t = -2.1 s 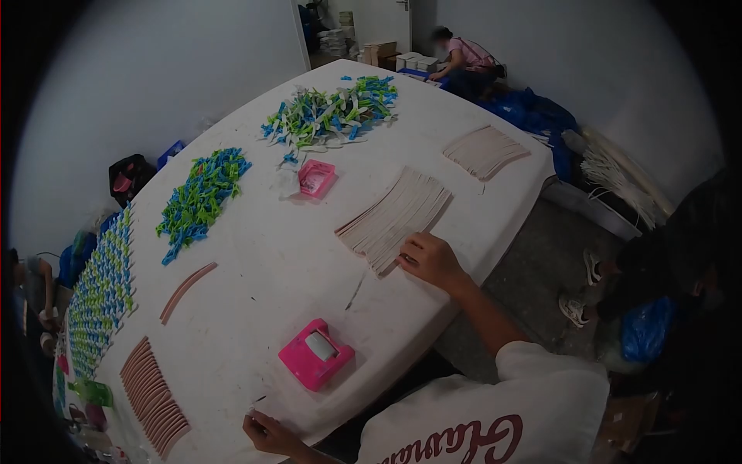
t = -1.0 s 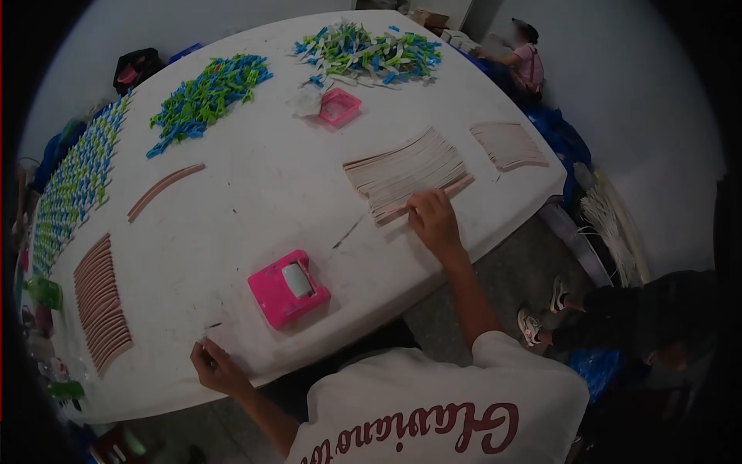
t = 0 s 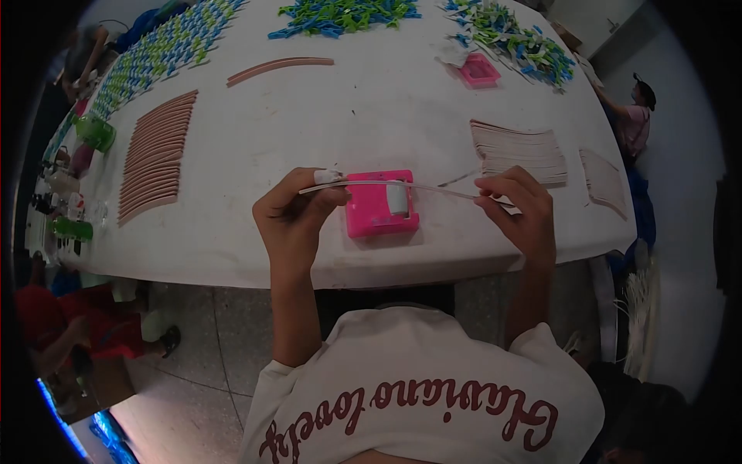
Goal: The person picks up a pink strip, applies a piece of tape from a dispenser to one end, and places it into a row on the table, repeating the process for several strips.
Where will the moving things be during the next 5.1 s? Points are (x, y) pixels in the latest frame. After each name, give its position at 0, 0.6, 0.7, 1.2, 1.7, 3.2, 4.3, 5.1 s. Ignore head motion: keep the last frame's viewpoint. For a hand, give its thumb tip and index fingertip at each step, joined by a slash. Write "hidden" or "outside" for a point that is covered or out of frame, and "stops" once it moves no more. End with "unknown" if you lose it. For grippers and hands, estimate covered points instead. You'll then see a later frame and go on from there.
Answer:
thin pink strip: (397, 183) (345, 183) (299, 193) (304, 195) (310, 192) (314, 198) (466, 187) (484, 181)
left hand: (340, 191)/(336, 175) (295, 189)/(273, 175) (366, 201)/(360, 177) (369, 202)/(379, 194) (368, 201)/(379, 191) (373, 205)/(391, 193) (373, 205)/(390, 194) (393, 193)/(408, 178)
right hand: (479, 198)/(480, 182) (421, 193)/(414, 182) (403, 198)/(398, 187) (435, 183)/(437, 172) (428, 190)/(426, 179) (430, 196)/(424, 188) (531, 193)/(527, 185) (551, 182)/(548, 174)

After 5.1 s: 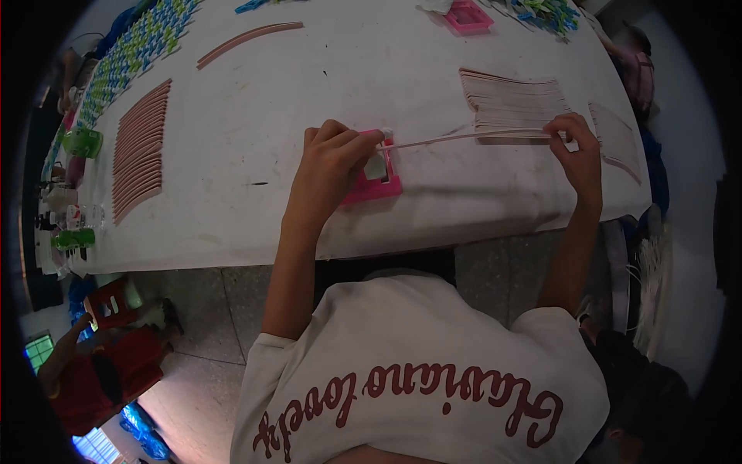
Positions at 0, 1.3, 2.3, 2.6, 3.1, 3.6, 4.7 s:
thin pink strip: (473, 136) (367, 150) (236, 56) (240, 65) (236, 64) (240, 75) (237, 45)
left hand: (366, 157)/(379, 138) (243, 194)/(241, 180) (177, 97)/(173, 90) (174, 106)/(169, 101) (170, 121)/(165, 121) (174, 126)/(167, 129) (188, 82)/(177, 69)
right hand: (556, 137)/(551, 128) (511, 137)/(497, 122) (322, 32)/(312, 27) (336, 31)/(326, 23) (338, 21)/(338, 18) (338, 32)/(338, 29) (299, 33)/(301, 22)

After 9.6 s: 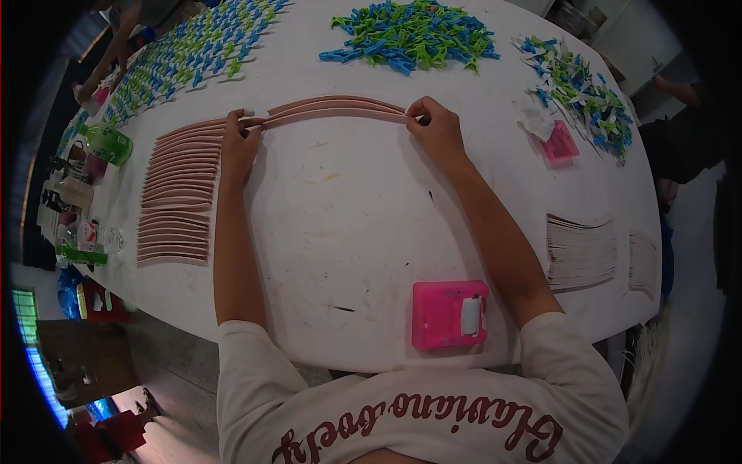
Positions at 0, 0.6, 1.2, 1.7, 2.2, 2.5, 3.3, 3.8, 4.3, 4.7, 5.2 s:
left hand: (257, 129)/(250, 114) (258, 129)/(249, 112) (258, 132)/(249, 106) (259, 135)/(250, 105) (258, 134)/(250, 106) (259, 134)/(250, 106) (258, 129)/(248, 106) (257, 132)/(249, 106) (250, 136)/(237, 119) (331, 311)/(326, 270) (441, 366)/(444, 334)
right hand: (409, 119)/(411, 114) (411, 116)/(412, 113) (413, 113)/(413, 110) (413, 113)/(412, 109) (413, 114)/(412, 108) (412, 115)/(411, 108) (414, 112)/(415, 108) (415, 112)/(415, 108) (488, 178)/(487, 165) (570, 300)/(575, 297) (574, 299)/(577, 297)

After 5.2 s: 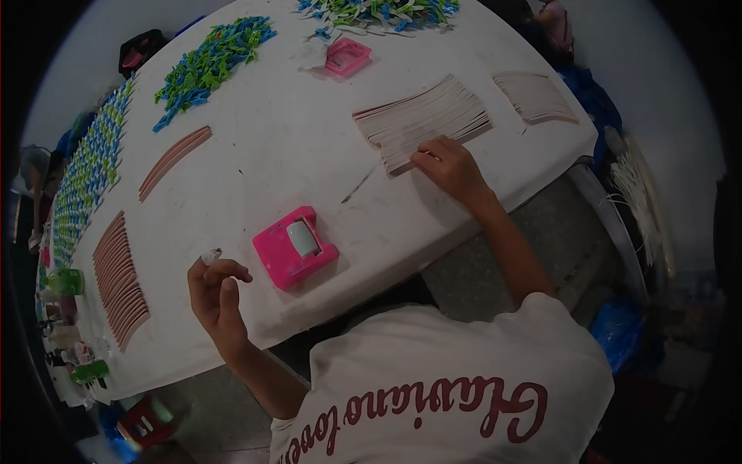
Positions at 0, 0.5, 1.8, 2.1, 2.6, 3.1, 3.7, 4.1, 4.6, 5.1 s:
thin pink strip: (444, 150) (439, 149) (226, 297) (223, 293) (223, 292) (230, 282) (333, 216) (360, 197) (365, 189) (375, 172)
left hand: (228, 279)/(214, 252) (246, 284)/(232, 256) (273, 268)/(273, 250) (267, 271)/(275, 250) (267, 272)/(275, 251) (277, 264)/(289, 244) (278, 262)/(288, 247) (277, 261)/(286, 245) (287, 251)/(290, 240) (282, 243)/(272, 238)
right hand: (423, 164)/(422, 159) (421, 167)/(421, 164) (296, 240)/(287, 233) (307, 225)/(298, 219) (308, 228)/(297, 226) (312, 233)/(303, 228) (398, 179)/(395, 174) (433, 157)/(430, 150) (447, 142)/(443, 135) (493, 120)/(488, 110)

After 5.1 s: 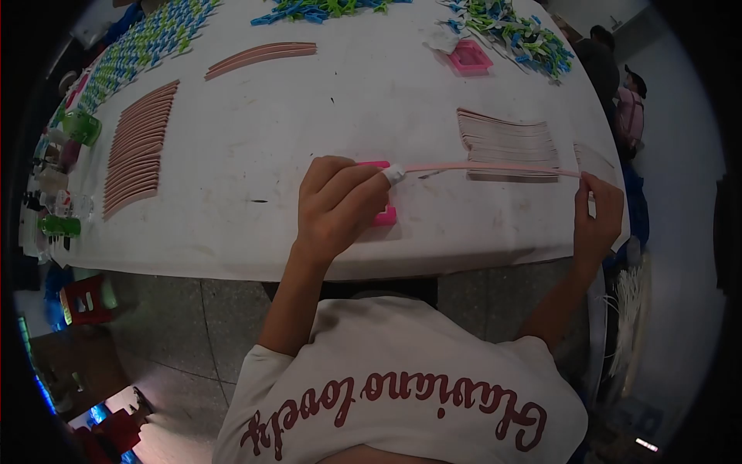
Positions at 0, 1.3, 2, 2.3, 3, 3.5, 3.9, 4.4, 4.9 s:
thin pink strip: (493, 168) (330, 122) (263, 73) (252, 63) (259, 63) stops
left hand: (379, 183)/(386, 172) (225, 168)/(207, 149) (203, 103)/(190, 81) (197, 92)/(183, 72) stops
right hand: (586, 180)/(588, 172) (457, 99)/(461, 91) (337, 67)/(341, 58) (318, 59)/(322, 52) stops

